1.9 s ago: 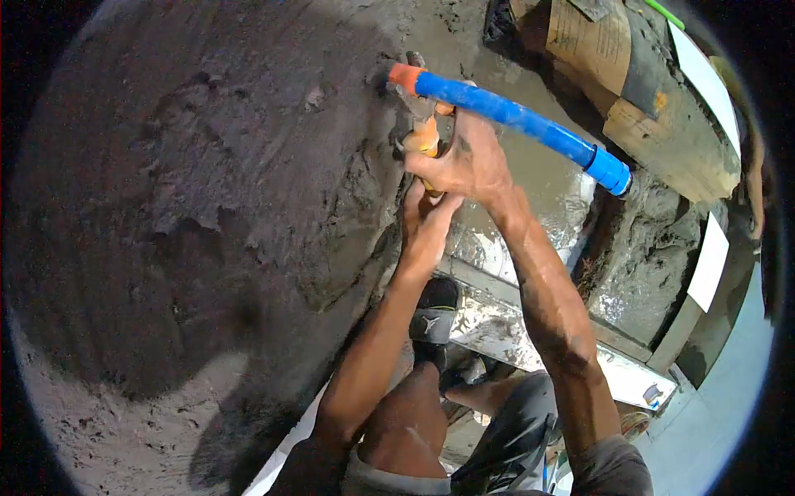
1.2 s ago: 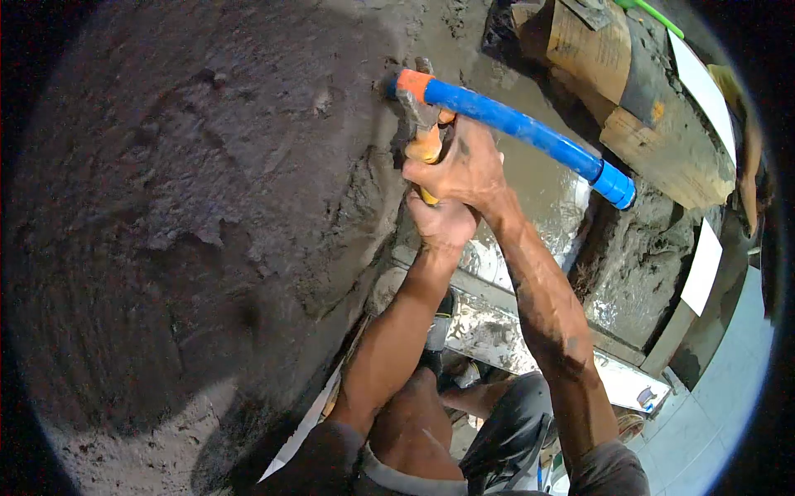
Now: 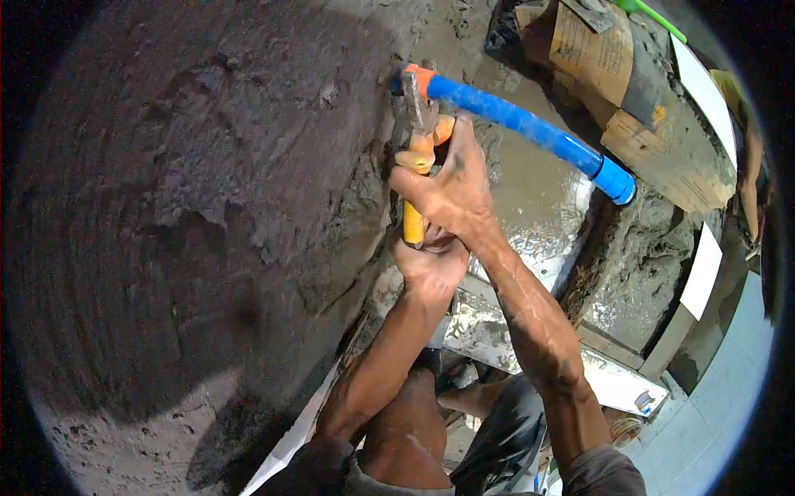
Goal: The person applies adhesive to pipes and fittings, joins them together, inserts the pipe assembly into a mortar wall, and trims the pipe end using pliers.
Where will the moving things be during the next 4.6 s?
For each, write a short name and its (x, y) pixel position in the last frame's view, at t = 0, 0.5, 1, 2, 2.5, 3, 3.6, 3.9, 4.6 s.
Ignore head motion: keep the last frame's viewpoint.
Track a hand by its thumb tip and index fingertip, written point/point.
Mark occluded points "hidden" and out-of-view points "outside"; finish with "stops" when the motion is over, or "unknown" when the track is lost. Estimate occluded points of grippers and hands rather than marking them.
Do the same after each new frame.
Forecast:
pliers with yellow-orange handles: (422, 144) (421, 144) (420, 144) (436, 152) (531, 322) (576, 398) (595, 347) (570, 319) (597, 323)
left hand: (415, 211)/(423, 206) (412, 214)/(416, 220) (402, 217)/(409, 222) (426, 219)/(456, 211) (514, 349)/(495, 331) (550, 423)/(541, 397) (581, 365)/(562, 344) (573, 341)/(543, 304) (613, 357)/(602, 339)
right hand: (397, 171)/(435, 141) (395, 171)/(430, 147) (392, 172)/(427, 151) (407, 183)/(437, 139) (561, 327)/(542, 312) (603, 198)/(613, 172) (596, 179)/(602, 169) (646, 184)/(617, 203) (611, 323)/(570, 297)

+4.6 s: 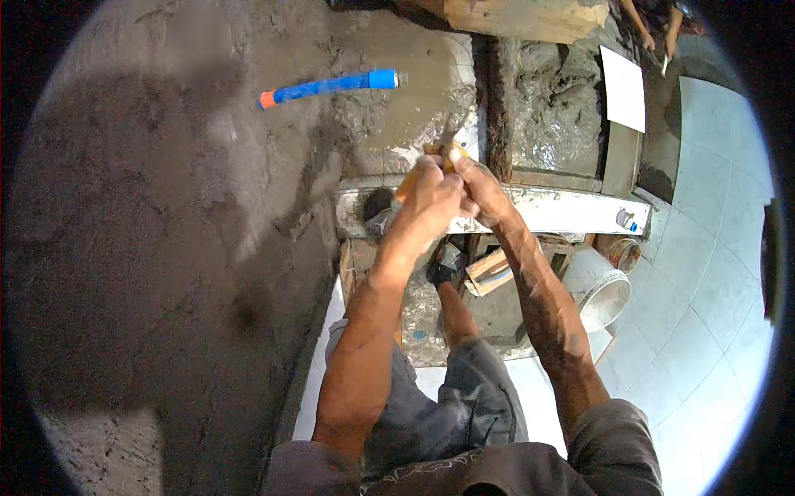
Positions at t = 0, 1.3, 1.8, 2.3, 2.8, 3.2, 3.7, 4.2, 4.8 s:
pliers with yellow-orange handles: (443, 156) (469, 122) (460, 85) (458, 84) (464, 84) (468, 83) (463, 92) (459, 85) (465, 92)
left hand: (457, 169)/(452, 164) (457, 97)/(457, 88) (434, 81)/(439, 75) (377, 63)/(403, 63) (372, 56)/(397, 58) (376, 57)/(390, 63) stops
right hand: (451, 151)/(429, 151) (493, 170)/(491, 147) (502, 116)/(499, 98) (500, 111)/(496, 97) (511, 122)/(496, 96) (514, 94)/(495, 105) (499, 129)/(497, 106) (497, 119)/(489, 97) (516, 103)/(489, 114)

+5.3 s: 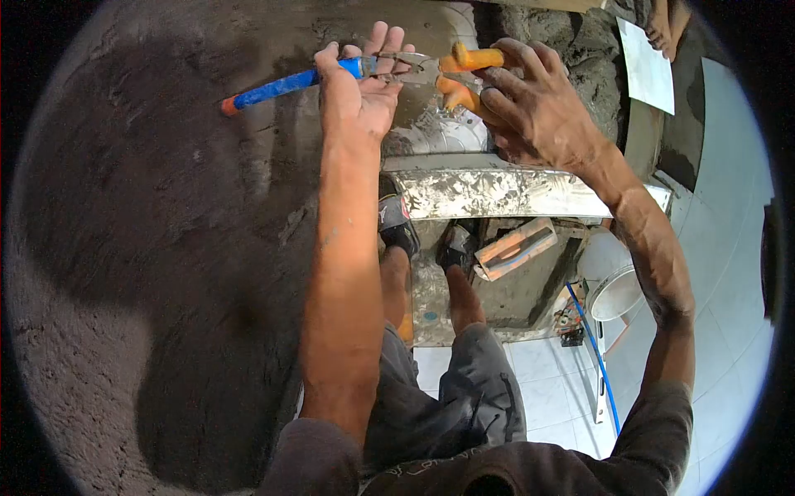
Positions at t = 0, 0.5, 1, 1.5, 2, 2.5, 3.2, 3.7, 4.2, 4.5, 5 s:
pliers with yellow-orange handles: (450, 73) (444, 82) (445, 77) (440, 61) (452, 83) (445, 72) (455, 86) (447, 71) (441, 71) (444, 92) (445, 73)
left hand: (334, 46)/(356, 52) (338, 44)/(353, 51) (340, 43)/(352, 54) (344, 46)/(352, 53) stops
right hand: (500, 123)/(482, 95) (500, 114)/(482, 94) (502, 132)/(475, 96) (500, 101)/(479, 73) (512, 122)/(492, 96) (505, 122)/(482, 88) (511, 131)/(487, 93) (502, 107)/(484, 83) (493, 100)/(478, 83) (499, 126)/(479, 99) (502, 114)/(472, 79)

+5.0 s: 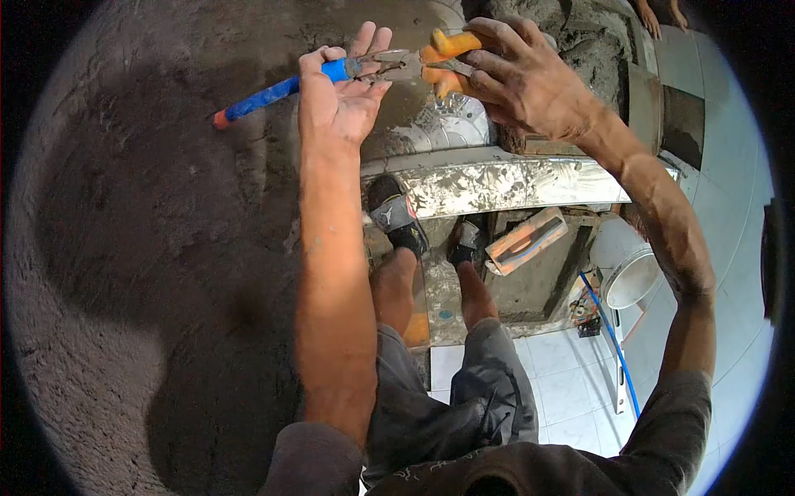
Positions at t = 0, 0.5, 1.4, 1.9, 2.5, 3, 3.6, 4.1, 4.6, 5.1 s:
pliers with yellow-orange handles: (432, 66) (424, 56) (435, 69) (426, 61) (434, 78) (423, 61) (424, 48) (435, 73) (426, 61) (426, 63)
right hand: (495, 102)/(460, 68) (481, 85)/(467, 61) (500, 109)/(465, 76) (485, 99)/(455, 65) (486, 93)/(466, 75) (482, 91)/(450, 64) (484, 72)/(449, 47) (495, 113)/(460, 81) (489, 102)/(461, 71) (461, 78)/(445, 33)

